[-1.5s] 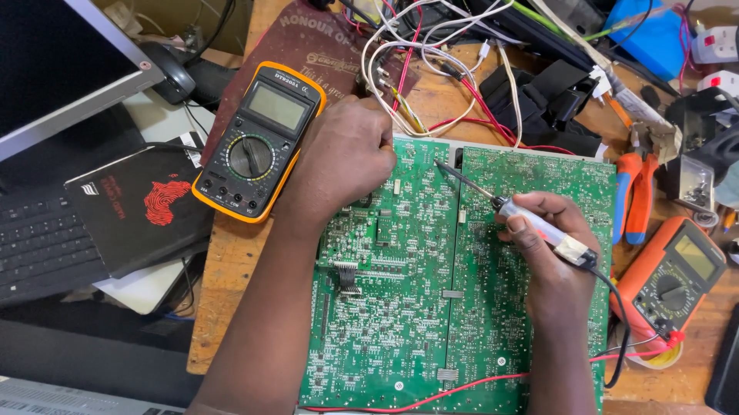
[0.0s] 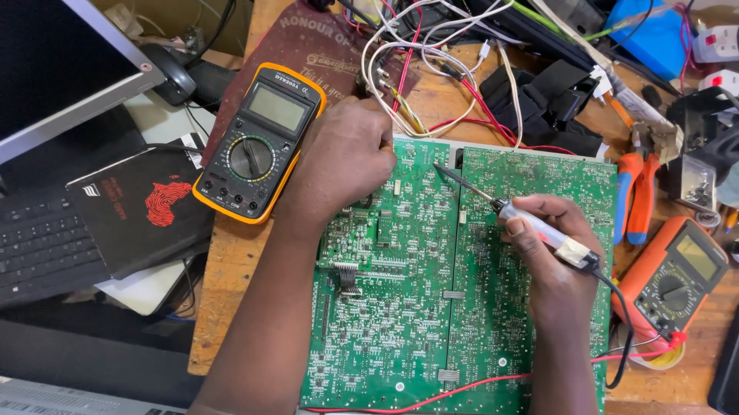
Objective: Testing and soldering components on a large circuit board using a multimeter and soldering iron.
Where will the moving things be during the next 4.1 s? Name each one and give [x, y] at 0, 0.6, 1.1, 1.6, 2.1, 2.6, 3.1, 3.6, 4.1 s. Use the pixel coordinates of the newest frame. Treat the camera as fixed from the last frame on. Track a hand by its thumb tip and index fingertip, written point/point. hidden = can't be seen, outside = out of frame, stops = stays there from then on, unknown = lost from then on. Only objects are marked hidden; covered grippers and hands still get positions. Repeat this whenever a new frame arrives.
soldering iron with white handle: [523, 220] [538, 216] [534, 214] [534, 214] [532, 213] [540, 211] [533, 211] stops
right hand: [513, 220]/[519, 206] [535, 217]/[536, 205] [530, 214]/[533, 203] [530, 214]/[533, 202] [529, 213]/[533, 202] [540, 215]/[542, 201] [530, 212]/[533, 199] stops

